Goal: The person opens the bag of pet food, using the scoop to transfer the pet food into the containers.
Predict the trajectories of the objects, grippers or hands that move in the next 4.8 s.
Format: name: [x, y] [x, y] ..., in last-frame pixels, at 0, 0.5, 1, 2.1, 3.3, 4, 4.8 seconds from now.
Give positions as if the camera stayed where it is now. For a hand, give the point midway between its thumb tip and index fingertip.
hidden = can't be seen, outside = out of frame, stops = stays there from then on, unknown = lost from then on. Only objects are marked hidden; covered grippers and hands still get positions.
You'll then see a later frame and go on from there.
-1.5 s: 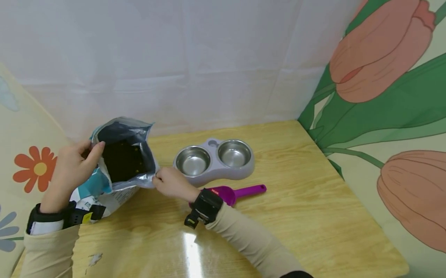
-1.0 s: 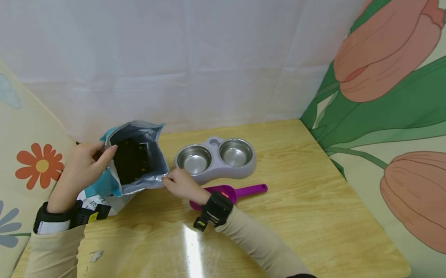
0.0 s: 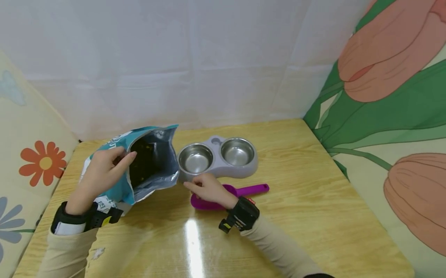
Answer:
magenta plastic scoop: [231, 192] [231, 192] [231, 192] [228, 196] [221, 178] [194, 174] [168, 169]
right hand: [199, 189] [232, 189] [256, 191] [260, 201] [257, 187] [233, 181] [198, 171]

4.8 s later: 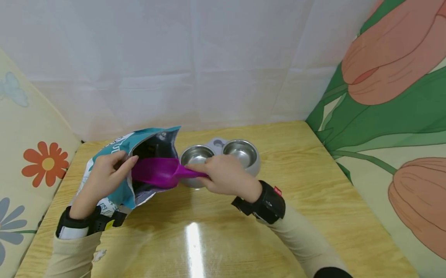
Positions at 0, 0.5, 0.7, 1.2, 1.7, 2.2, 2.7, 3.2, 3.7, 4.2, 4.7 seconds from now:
magenta plastic scoop: [171, 172] [159, 176] [155, 176] [145, 177] [138, 174] [138, 177] hidden hidden hidden hidden [147, 173]
right hand: [200, 173] [179, 174] [180, 176] [164, 175] [155, 174] [157, 175] [155, 173] [154, 174] [154, 173] [156, 172] [167, 170]

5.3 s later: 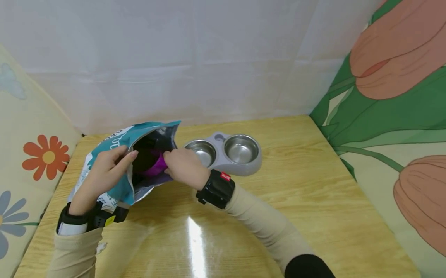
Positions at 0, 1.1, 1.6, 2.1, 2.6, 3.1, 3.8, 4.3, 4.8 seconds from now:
magenta plastic scoop: [157, 164] [163, 160] [170, 159] [181, 161] [200, 158] [225, 154] [228, 154] [226, 155] [224, 155]
right hand: [176, 169] [182, 167] [193, 170] [206, 172] [224, 170] [247, 165] [252, 164] [247, 160] [247, 160]

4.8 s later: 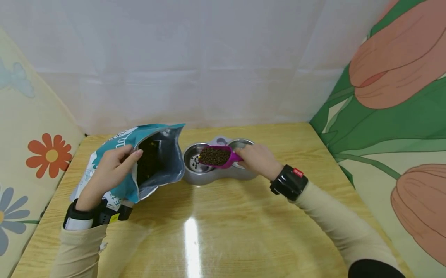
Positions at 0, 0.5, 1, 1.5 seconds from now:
right hand: [249, 163] [249, 160] [246, 159] [247, 147]

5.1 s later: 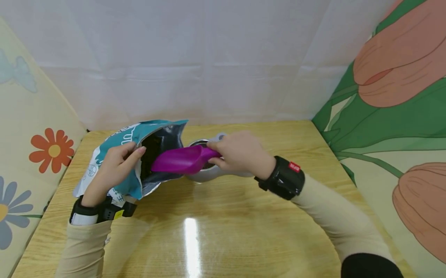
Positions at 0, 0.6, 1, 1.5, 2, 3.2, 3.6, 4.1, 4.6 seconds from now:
magenta plastic scoop: [194, 158] [169, 164] [165, 163] [160, 162] hidden [165, 146] [171, 147] [177, 150] [185, 152]
right hand: [220, 159] [190, 158] [178, 152] [172, 155] [161, 151] [179, 146] [189, 148] [198, 152] [208, 157]

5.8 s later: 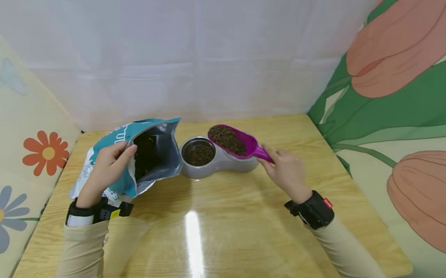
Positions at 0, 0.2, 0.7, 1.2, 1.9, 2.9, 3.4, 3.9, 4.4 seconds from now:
magenta plastic scoop: [247, 147] [256, 149] [270, 150] [273, 149] [267, 145] [266, 139] [266, 137] [269, 138] [276, 143]
right hand: [269, 153] [277, 155] [292, 156] [296, 155] [288, 148] [285, 135] [282, 131] [292, 137] [298, 154]

